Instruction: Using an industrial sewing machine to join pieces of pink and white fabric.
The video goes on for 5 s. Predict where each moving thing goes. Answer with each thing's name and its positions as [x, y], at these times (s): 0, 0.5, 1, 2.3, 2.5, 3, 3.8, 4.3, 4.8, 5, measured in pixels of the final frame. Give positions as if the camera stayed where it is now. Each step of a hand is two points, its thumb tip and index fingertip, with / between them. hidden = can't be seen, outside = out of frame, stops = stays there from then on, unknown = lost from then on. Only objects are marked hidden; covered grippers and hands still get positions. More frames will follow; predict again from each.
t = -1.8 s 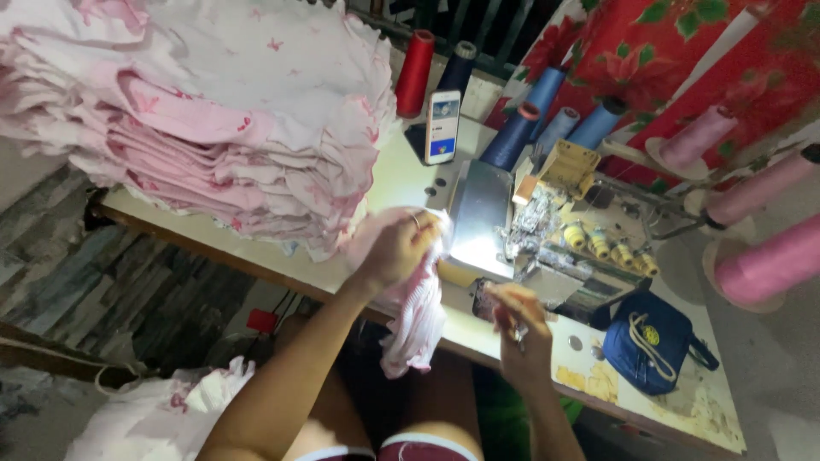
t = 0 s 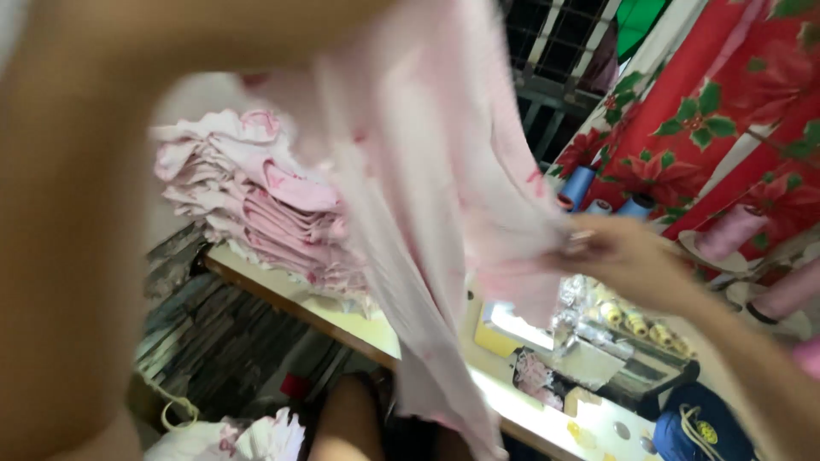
pink and white bow-print garment: [416, 205] [386, 113] [357, 22] hidden hidden hidden [362, 159] stops
pink and white bow-print garment: hidden hidden hidden outside outside outside hidden [519, 307] [472, 334] [490, 321]

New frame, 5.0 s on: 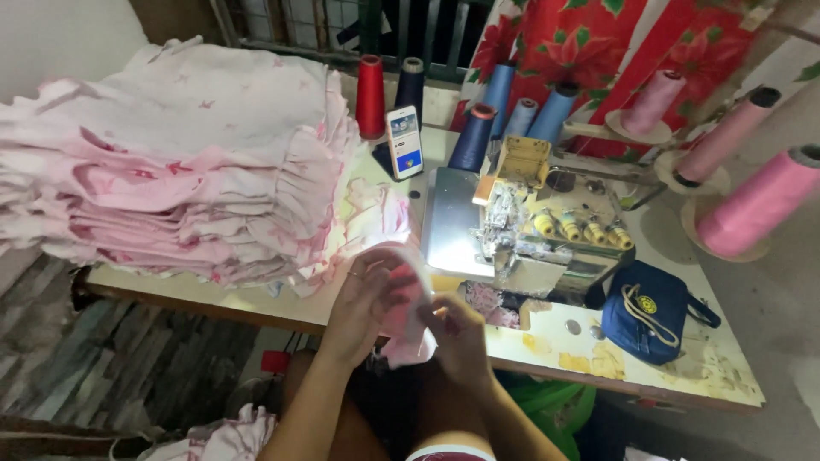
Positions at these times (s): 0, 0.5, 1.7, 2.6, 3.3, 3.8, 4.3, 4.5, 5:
pink and white bow-print garment: [391, 282] [401, 275] [421, 291] [439, 256] [424, 247] [421, 249] [421, 249] [421, 250] [431, 238]
small metal thread snips: hidden [511, 268] [527, 256] hidden hidden hidden hidden hidden hidden
left hand: [382, 276]/[383, 262] [425, 298]/[424, 295] [459, 266]/[466, 249] [438, 213]/[439, 216] [474, 236]/[479, 222] [473, 229]/[474, 216] [458, 215]/[446, 194] [448, 217]/[436, 195] [431, 293]/[421, 261]
right hand: [420, 316]/[423, 314] [484, 263]/[477, 269] [494, 251]/[491, 248] [470, 291]/[467, 285] [466, 294]/[471, 280] [467, 285]/[473, 274] [478, 278]/[481, 266] [477, 278]/[475, 270] [486, 279]/[479, 269]

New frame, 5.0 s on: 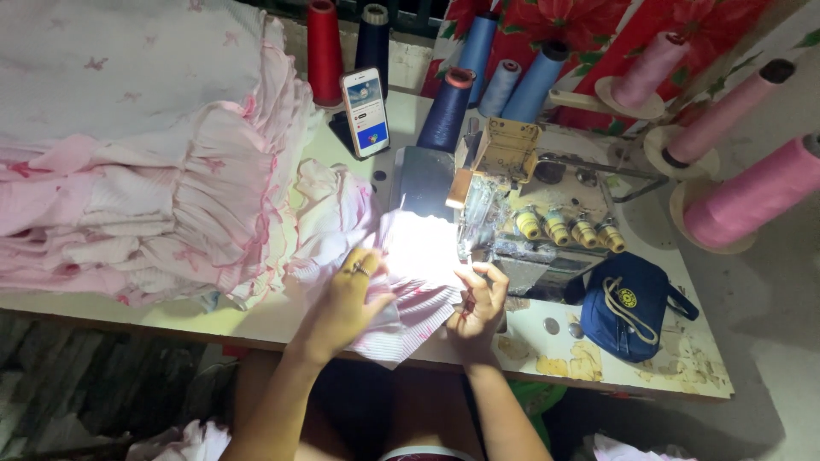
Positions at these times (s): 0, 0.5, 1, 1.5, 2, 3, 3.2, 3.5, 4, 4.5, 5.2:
pink and white bow-print garment: [391, 269] [382, 301] [391, 274] [399, 281] [399, 276] [400, 261] [398, 261] [394, 256] [387, 256] [400, 252] [400, 329]
left hand: [398, 302]/[386, 265] [345, 380]/[371, 339] [341, 284]/[337, 268] [335, 280]/[344, 268] [340, 282]/[343, 269] [332, 296]/[341, 254] [332, 292]/[343, 259] [330, 290]/[339, 253] [320, 281]/[312, 247] [347, 245]/[356, 216] [342, 380]/[358, 356]
right hand: [461, 285]/[453, 273] [452, 291]/[450, 276] [446, 287]/[446, 277] [446, 286]/[447, 276] [449, 286]/[449, 276] [453, 302]/[452, 274] [448, 300]/[450, 275] [449, 287]/[449, 279] [445, 294]/[449, 279] [443, 290]/[447, 277] [437, 305]/[446, 290]

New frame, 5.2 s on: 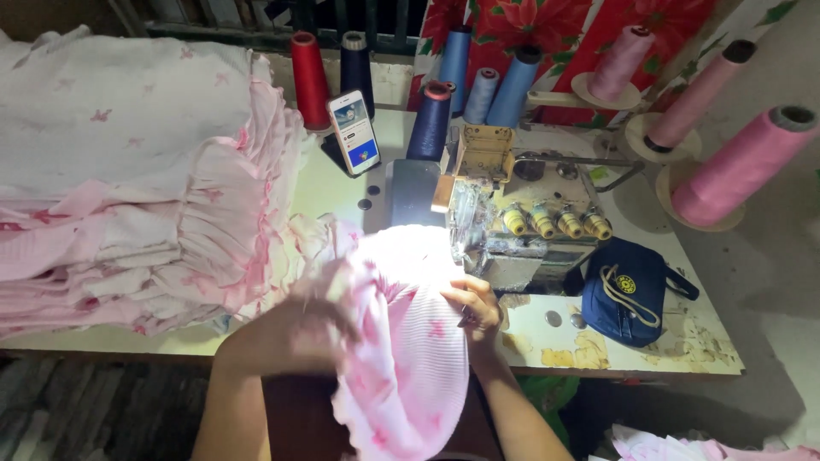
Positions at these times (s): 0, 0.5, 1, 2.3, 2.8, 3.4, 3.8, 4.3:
pink and white bow-print garment: [400, 333] [390, 313] [375, 297] [369, 283] [370, 276] [374, 274] [379, 268] [393, 271]
small metal thread snips: [469, 319] [465, 313] [462, 309] [460, 307] stops
left hand: [345, 384]/[359, 360] [348, 288]/[348, 274] [300, 252]/[309, 258] [271, 288]/[276, 284] [273, 288]/[275, 280] [299, 262]/[294, 250] [314, 247]/[304, 233] [337, 301]/[336, 263]
right hand: [435, 307]/[442, 292] [442, 291]/[443, 285] [439, 286]/[441, 279] [446, 283]/[441, 275] [448, 285]/[444, 277] [450, 284]/[448, 276] [453, 283]/[452, 278] [458, 286]/[457, 281]

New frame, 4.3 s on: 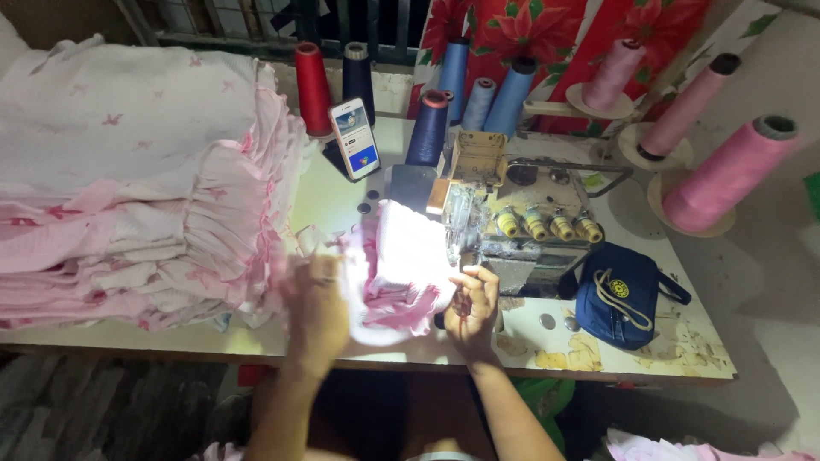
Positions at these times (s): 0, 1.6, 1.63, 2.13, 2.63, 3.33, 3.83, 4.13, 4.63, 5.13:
pink and white bow-print garment: [391, 271] [381, 282] [380, 282] [375, 279] [361, 275] [356, 275] [350, 286] [360, 289] [371, 285] [335, 263]
small metal thread snips: [461, 303] hidden hidden hidden hidden [471, 277] [464, 256] [460, 245] [464, 294] [429, 295]
left hand: [336, 300]/[336, 262] outside/[544, 453] outside unknown
right hand: [454, 287]/[453, 282] [437, 311]/[437, 302] [438, 310]/[437, 301] [433, 304]/[433, 290] [453, 298]/[441, 292] [452, 311]/[469, 307] [449, 266]/[462, 272] [451, 263]/[473, 248] [446, 297]/[452, 300] [397, 292]/[402, 279]

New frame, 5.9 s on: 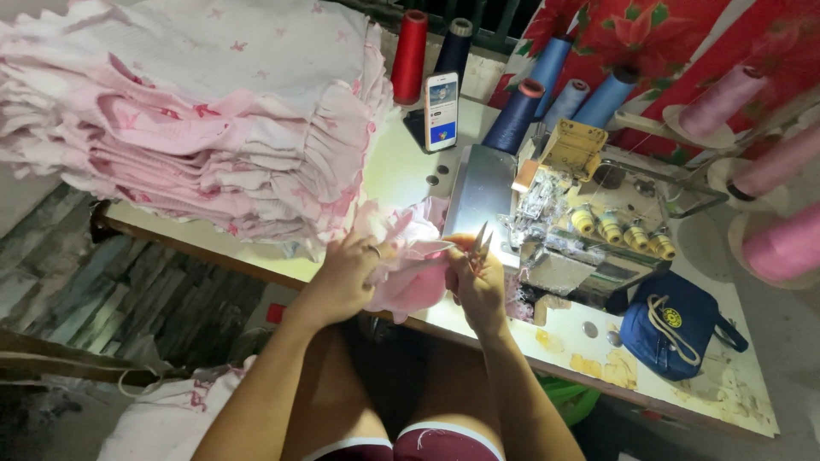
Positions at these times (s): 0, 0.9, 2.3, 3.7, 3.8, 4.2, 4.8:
pink and white bow-print garment: [404, 259] [410, 284] [450, 279] [454, 271] [453, 277] [465, 259] [435, 234]
small metal thread snips: [480, 247] [487, 288] [540, 275] hidden hidden hidden hidden
left hand: [372, 289]/[380, 274] [439, 249]/[408, 226] [507, 231]/[512, 214] [475, 256]/[469, 241] [485, 258]/[479, 246] [498, 324]/[493, 254] [519, 273]/[517, 255]
right hand: [452, 246]/[444, 241] [448, 279]/[459, 278] [514, 268]/[526, 266] [497, 268]/[513, 249] [493, 266]/[503, 248] [493, 277]/[497, 272] [501, 301]/[499, 297]

